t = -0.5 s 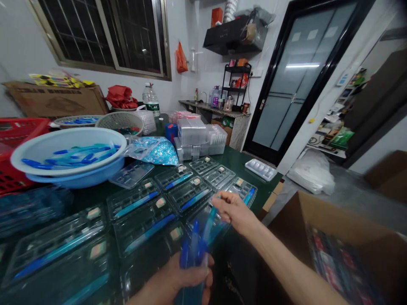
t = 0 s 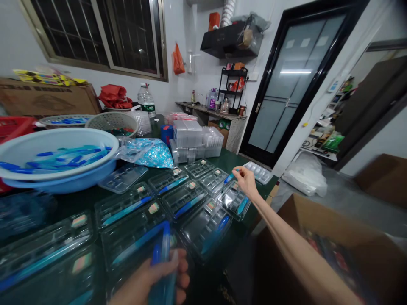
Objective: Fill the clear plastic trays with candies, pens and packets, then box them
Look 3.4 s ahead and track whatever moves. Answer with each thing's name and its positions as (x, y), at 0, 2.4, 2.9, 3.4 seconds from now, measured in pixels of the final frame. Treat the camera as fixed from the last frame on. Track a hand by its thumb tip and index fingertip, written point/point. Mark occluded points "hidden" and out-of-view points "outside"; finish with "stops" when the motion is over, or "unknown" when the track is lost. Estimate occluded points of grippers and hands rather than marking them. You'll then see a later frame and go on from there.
bunch of blue pens: (163, 267) (102, 239) (132, 261) (161, 283)
left hand: (183, 255)/(181, 249) (114, 234)/(118, 230) unknown
right hand: (232, 172)/(232, 172) (198, 169)/(200, 169) (196, 174)/(196, 171) (197, 178)/(196, 174)

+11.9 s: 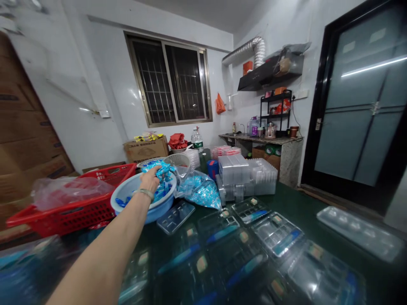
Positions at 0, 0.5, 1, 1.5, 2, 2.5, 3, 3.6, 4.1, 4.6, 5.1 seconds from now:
bunch of blue patterned packets: hidden (85, 220) outside hidden hidden hidden hidden hidden hidden hidden hidden

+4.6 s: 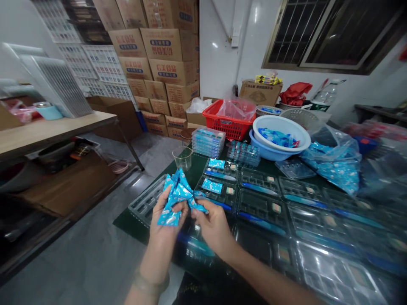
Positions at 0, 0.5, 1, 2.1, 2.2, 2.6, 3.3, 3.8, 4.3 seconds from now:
bunch of blue patterned packets: (176, 197) (152, 203) (175, 205) (214, 208) (216, 211) (229, 222) (225, 226) (218, 221) (219, 224)
blue patterned packet: hidden hidden hidden hidden hidden (238, 206) (246, 197) (252, 195) (252, 195)
blue patterned packet: hidden hidden hidden hidden hidden hidden hidden (263, 213) (247, 238)
left hand: (171, 189)/(168, 193) (150, 195)/(145, 196) (174, 197)/(170, 202) (218, 201)/(214, 202) (220, 203)/(216, 200) (237, 214)/(227, 204) (234, 217)/(224, 205) (226, 213)/(220, 206) (229, 218)/(223, 209)
right hand: (195, 212)/(189, 208) (207, 206)/(205, 214) (208, 210)/(202, 194) (261, 171)/(261, 167) (258, 170)/(257, 170) (252, 201)/(255, 209) (251, 191)/(247, 194) (272, 209)/(277, 220) (263, 237)/(268, 238)

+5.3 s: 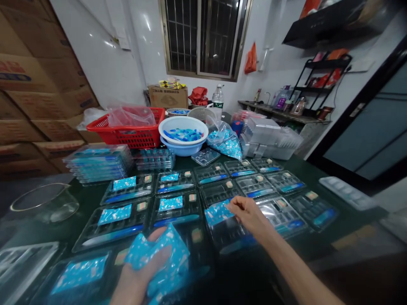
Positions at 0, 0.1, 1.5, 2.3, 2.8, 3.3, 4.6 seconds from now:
bunch of blue patterned packets: (160, 260) (163, 256) (185, 243) (182, 249) (180, 247) (172, 239) (183, 226)
blue patterned packet: (219, 213) (225, 220) hidden (224, 222) stops
blue patterned packet: hidden hidden hidden hidden (204, 180) (204, 172) (205, 170)
left hand: (172, 240)/(162, 227) (175, 238)/(163, 225) (194, 223)/(184, 216) (190, 225)/(182, 221) (191, 229)/(185, 225) (182, 223)/(173, 219) (194, 208)/(191, 218)
right hand: (228, 204)/(233, 213) (233, 209)/(238, 218) (207, 228)/(211, 234) (210, 185)/(209, 185) (211, 173)/(213, 179) (205, 162)/(208, 161) (204, 204)/(209, 206)

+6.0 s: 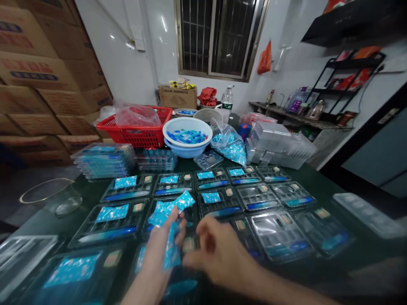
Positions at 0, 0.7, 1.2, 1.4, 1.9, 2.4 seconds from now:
bunch of blue patterned packets: (170, 222) (171, 213) (191, 222) (194, 224) (200, 228) (234, 247)
blue patterned packet: hidden (209, 225) (250, 188) stops
left hand: (182, 207)/(184, 216) (184, 210)/(181, 221) (201, 221)/(191, 220) (204, 219)/(195, 227) (220, 227)/(218, 227) (250, 259)/(252, 249)
right hand: (185, 252)/(197, 239) (218, 222)/(216, 223) (251, 182)/(252, 182) (249, 186)/(249, 183) (273, 218)/(270, 219) (267, 223)/(263, 208)

